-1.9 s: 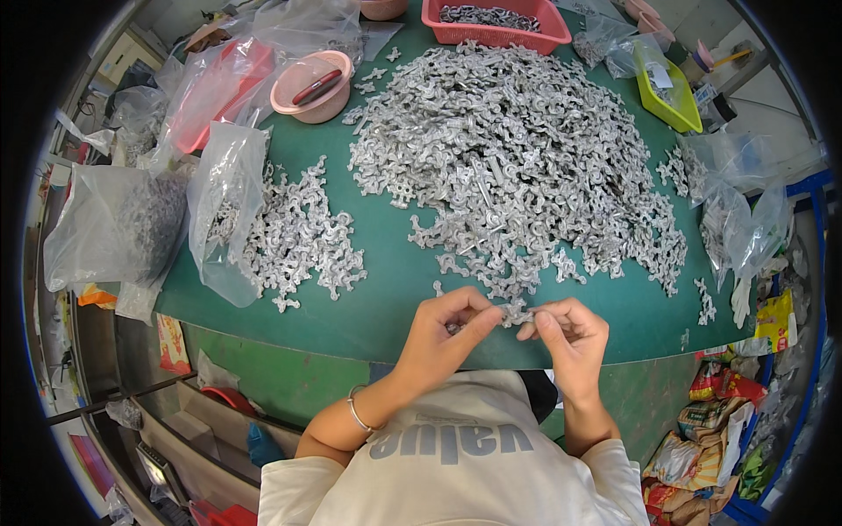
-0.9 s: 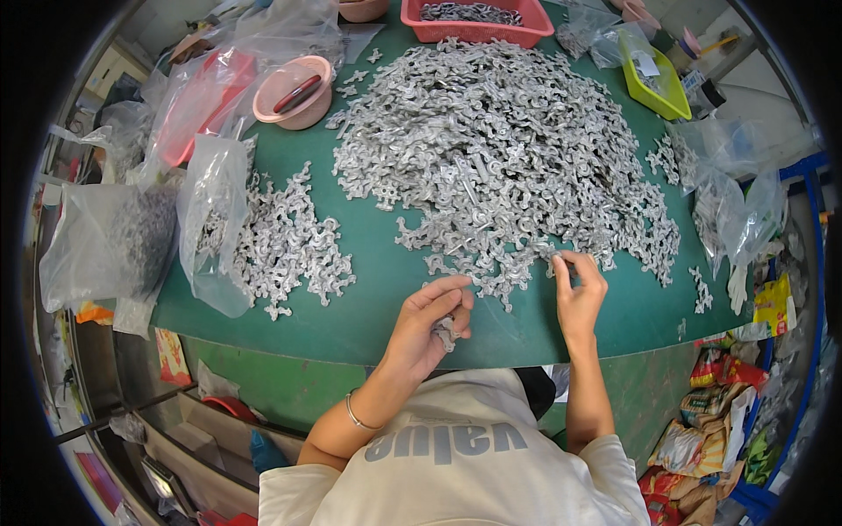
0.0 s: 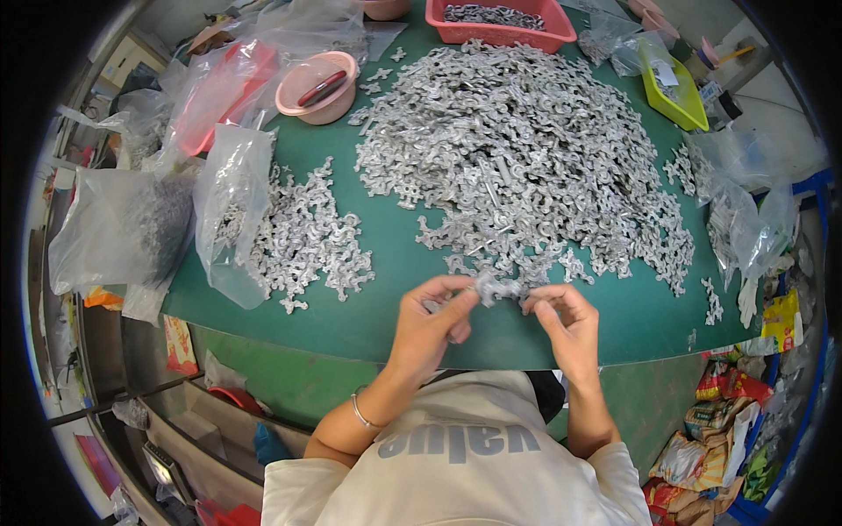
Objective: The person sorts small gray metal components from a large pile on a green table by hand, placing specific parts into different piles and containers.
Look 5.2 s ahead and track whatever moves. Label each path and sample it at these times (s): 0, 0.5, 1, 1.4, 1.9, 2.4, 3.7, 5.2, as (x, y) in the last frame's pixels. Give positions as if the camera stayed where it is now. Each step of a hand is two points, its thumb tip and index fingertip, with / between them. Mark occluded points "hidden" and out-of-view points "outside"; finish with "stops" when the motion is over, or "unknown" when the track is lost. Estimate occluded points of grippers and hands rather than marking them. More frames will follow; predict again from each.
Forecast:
handful of gray metal parts: (435, 305) (360, 301) (457, 328) (448, 328) (449, 331) (382, 310) (451, 327) (399, 305)
small gray metal part: hidden (537, 277) (517, 307) (514, 320) (515, 325) (387, 314) hidden hidden
small gray metal part: hidden hidden hidden hidden hidden hidden (520, 322) (455, 288)
left hand: (469, 292)/(476, 285) (374, 272)/(366, 253) (498, 330)/(500, 294) (492, 321)/(491, 322) (488, 321)/(488, 335) (361, 275)/(373, 264) (495, 322)/(506, 310) (434, 290)/(440, 284)
right hand: (534, 304)/(534, 294) (536, 287)/(543, 268) (542, 299)/(534, 302) (536, 310)/(526, 328) (537, 308)/(524, 337) (552, 262)/(554, 253) (531, 323)/(530, 310) (555, 289)/(546, 283)

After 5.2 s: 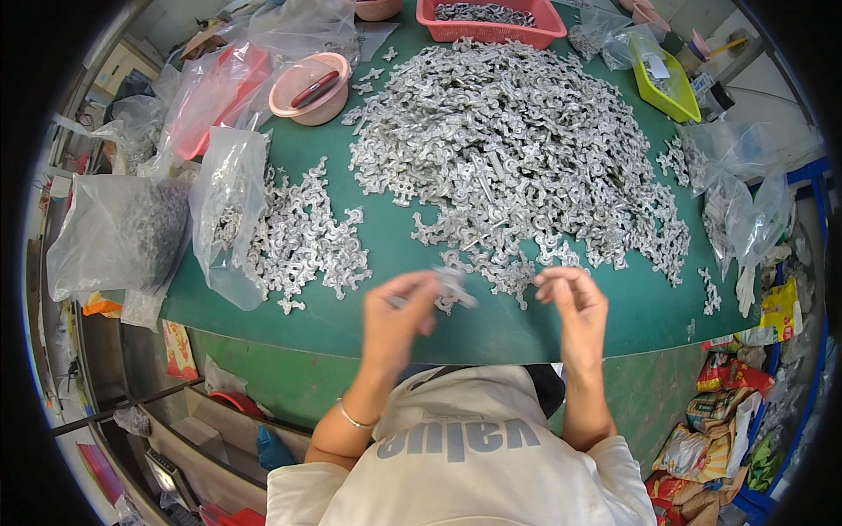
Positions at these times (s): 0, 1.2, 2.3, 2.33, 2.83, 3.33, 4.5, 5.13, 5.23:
handful of gray metal parts: (397, 301) (443, 323) (449, 337) (450, 336) (467, 348) (462, 343) (446, 328) (482, 327) (485, 328)
small gray metal part: hidden (509, 311) (514, 325) (512, 327) (476, 339) (466, 335) hidden hidden hidden
small gray metal part: hidden hidden hidden hidden hidden (525, 274) (516, 318) (699, 292) (704, 300)
left hand: (432, 285)/(438, 279) (487, 321)/(488, 312) (484, 327)/(494, 338) (479, 318)/(495, 330) (487, 313)/(504, 313) (476, 304)/(492, 314) (486, 334)/(488, 312) (509, 333)/(515, 312) (510, 332)/(517, 313)
right hand: (553, 282)/(544, 276) (531, 312)/(524, 302) (536, 312)/(528, 316) (532, 314)/(525, 319) (540, 288)/(544, 268) (536, 285)/(539, 273) (532, 320)/(541, 312) (697, 299)/(699, 296) (705, 308)/(709, 306)

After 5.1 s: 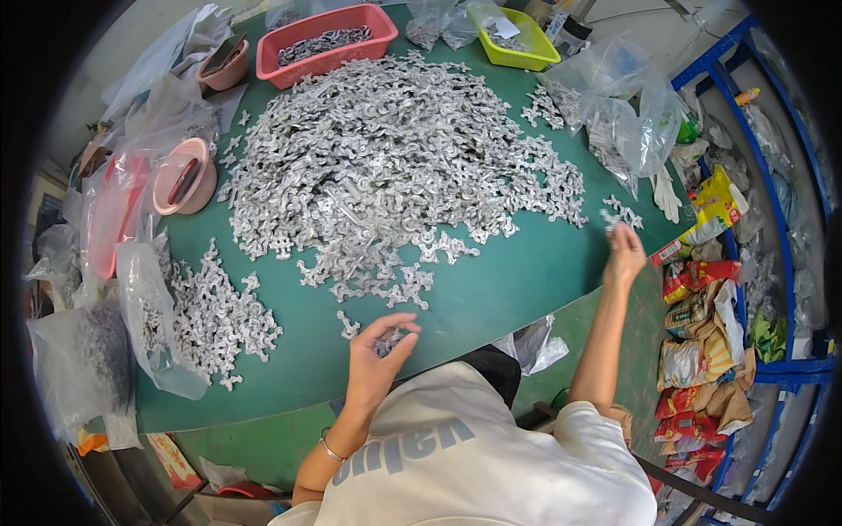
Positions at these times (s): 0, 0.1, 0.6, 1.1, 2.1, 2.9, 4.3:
handful of gray metal parts: (387, 342) (390, 341) (378, 342) (368, 339) (344, 347) (351, 347) (380, 347)
small gray metal part: hidden hidden (469, 252) (412, 296) (389, 321) (399, 329) (436, 339)
left hand: (414, 338)/(412, 317) (415, 337)/(414, 317) (401, 333)/(403, 319) (397, 329)/(386, 299) (370, 329)/(371, 315) (379, 335)/(384, 320) (412, 334)/(429, 318)
right hand: (611, 228)/(613, 225) (626, 233)/(630, 229) (478, 257)/(480, 247) (434, 293)/(422, 301) (416, 334)/(412, 318) (422, 347)/(427, 337) (436, 367)/(452, 370)

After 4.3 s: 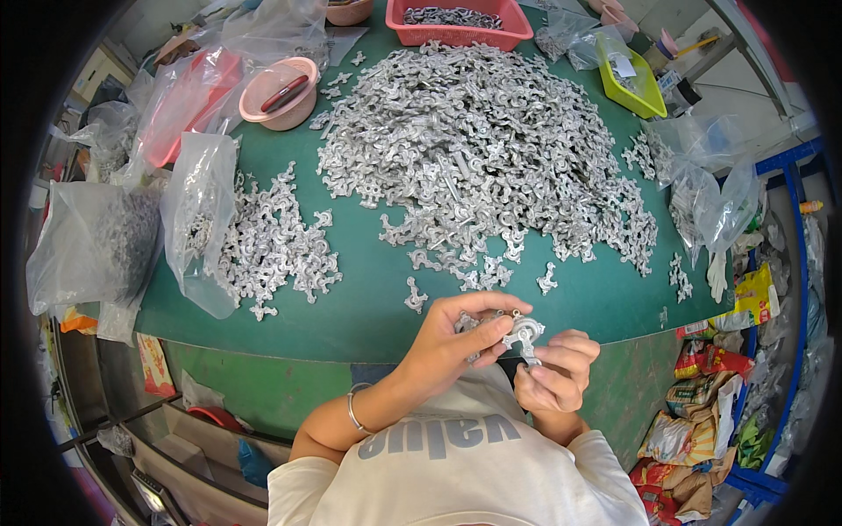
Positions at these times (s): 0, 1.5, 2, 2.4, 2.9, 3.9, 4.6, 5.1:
small gray metal part: (524, 335) (521, 339) (522, 341) (526, 343) (539, 332) (541, 340) (516, 330) (471, 295)
left hand: (508, 324)/(524, 314) (503, 318)/(522, 320) (508, 321)/(526, 324) (513, 321)/(527, 325) (512, 328)/(521, 316) (512, 337)/(522, 330) (510, 318)/(523, 313) (470, 296)/(476, 277)
right hand: (507, 362)/(530, 369) (502, 366)/(523, 373) (502, 369)/(523, 375) (518, 380)/(540, 358) (554, 321)/(553, 329) (577, 329)/(557, 336) (534, 330)/(538, 330) (546, 294)/(560, 276)

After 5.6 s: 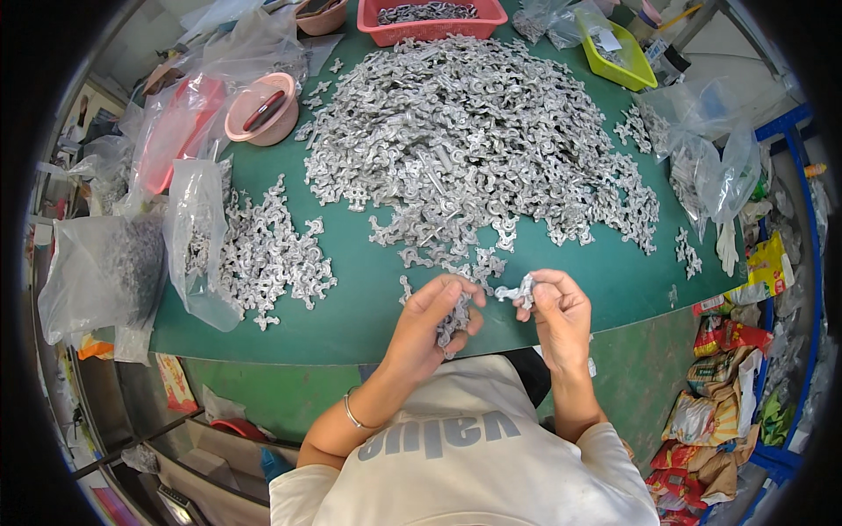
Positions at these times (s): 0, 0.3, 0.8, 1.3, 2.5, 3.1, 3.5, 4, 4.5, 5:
handful of gray metal parts: (453, 320) (454, 323) (450, 329) (449, 332) (405, 323) (432, 319) (433, 328) (343, 306) (425, 325) (428, 311)
small gray metal part: (517, 292) (506, 308) (507, 319) (503, 320) hidden hidden hidden hidden hidden hidden
small gray metal part: hidden hidden hidden hidden (509, 268) (487, 315) (491, 318) (357, 314) hidden hidden
small gray metal part: hidden hidden hidden hidden hidden hidden hidden hidden (491, 274) (473, 303)
left hand: (458, 289)/(472, 287) (488, 321)/(492, 302) (479, 319)/(486, 328) (479, 323)/(488, 335) (411, 294)/(414, 279) (466, 314)/(470, 309) (469, 323)/(467, 318) (318, 281)/(328, 273) (430, 289)/(439, 282) (455, 303)/(460, 290)
right hand: (538, 285)/(531, 277) (524, 306)/(524, 290) (528, 305)/(524, 308) (528, 302)/(521, 306) (516, 278)/(519, 264) (498, 327)/(495, 296) (500, 332)/(496, 299) (511, 279)/(511, 261) (512, 279)/(511, 271) (498, 318)/(501, 309)

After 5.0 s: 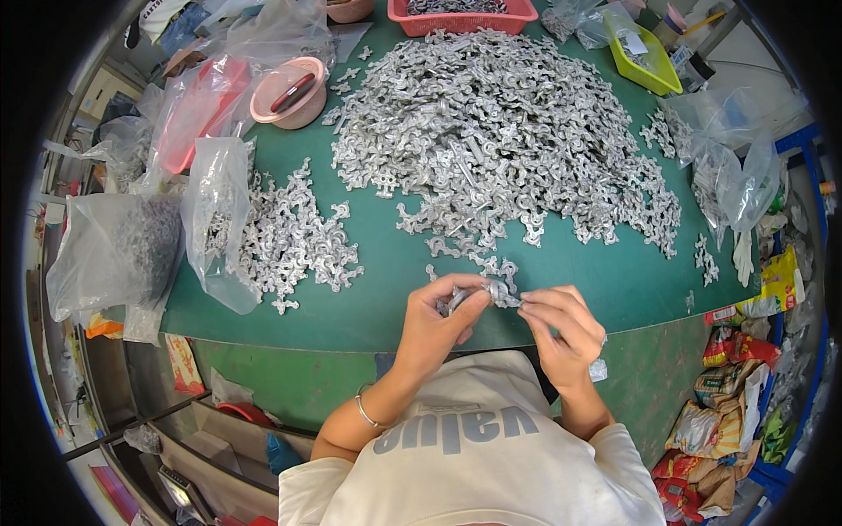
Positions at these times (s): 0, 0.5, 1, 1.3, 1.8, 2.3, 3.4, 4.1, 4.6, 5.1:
handful of gray metal parts: (455, 301) (454, 309) (351, 301) (398, 313) (382, 289) (367, 267) (435, 318) (310, 278) (424, 309) (430, 333)
small gray metal part: hidden hidden (508, 273) (506, 276) (503, 278) (500, 269) (500, 312) hidden hidden hidden
small gray metal part: (432, 274) (432, 274) (432, 274) (432, 274) (432, 274) (432, 274) (432, 274) (432, 274) (466, 305) (482, 323)
left hand: (484, 294)/(488, 282) (481, 303)/(491, 292) (331, 275)/(337, 266) (384, 281)/(374, 260) (400, 244)/(399, 225) (375, 262)/(374, 249) (479, 322)/(483, 302) (322, 268)/(309, 255) (461, 311)/(462, 292) (470, 334)/(469, 312)
right hand: (525, 311)/(529, 302) (523, 319)/(528, 312) (516, 293)/(524, 278) (524, 287)/(527, 279) (527, 284)/(517, 285) (520, 290)/(515, 279) (517, 331)/(519, 309) (444, 300)/(447, 277) (487, 319)/(484, 284) (505, 322)/(506, 309)

